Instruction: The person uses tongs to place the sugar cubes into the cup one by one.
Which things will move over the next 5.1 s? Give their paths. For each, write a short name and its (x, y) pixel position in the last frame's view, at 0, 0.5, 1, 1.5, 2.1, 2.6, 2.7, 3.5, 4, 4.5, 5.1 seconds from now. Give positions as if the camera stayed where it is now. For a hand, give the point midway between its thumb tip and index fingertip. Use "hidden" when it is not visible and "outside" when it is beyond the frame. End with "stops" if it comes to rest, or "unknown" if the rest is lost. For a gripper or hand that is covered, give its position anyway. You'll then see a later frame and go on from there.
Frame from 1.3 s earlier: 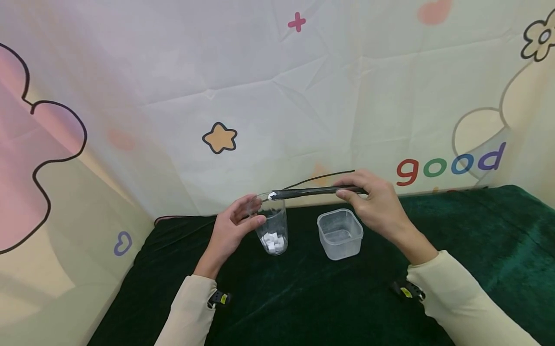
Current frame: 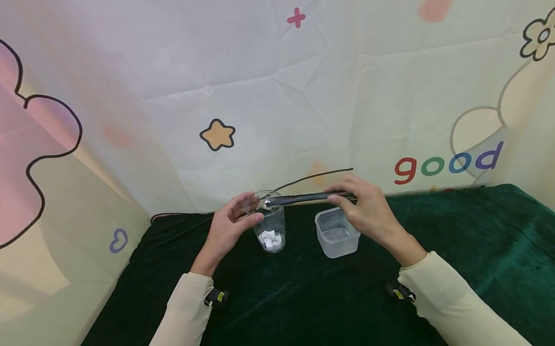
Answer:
black metal tongs: (313, 197) (313, 196) (313, 196) (313, 195) (314, 193) (324, 180) (327, 178) (362, 172) (390, 179) (413, 190) (424, 205)
right hand: (327, 194) (327, 194) (328, 194) (328, 193) (329, 191) (340, 182) (344, 180) (376, 174) (403, 180) (424, 191) (432, 205)

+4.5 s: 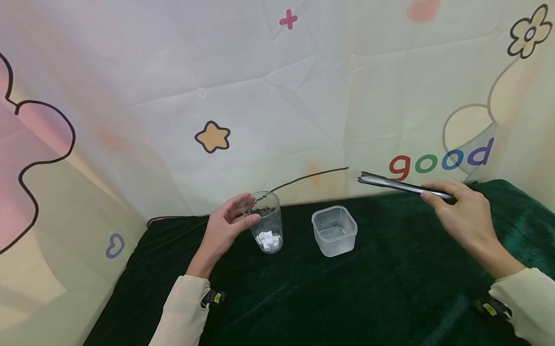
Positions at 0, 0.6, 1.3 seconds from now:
black metal tongs: (408, 187) (419, 202) (413, 219)
right hand: (418, 188) (426, 202) (421, 221)

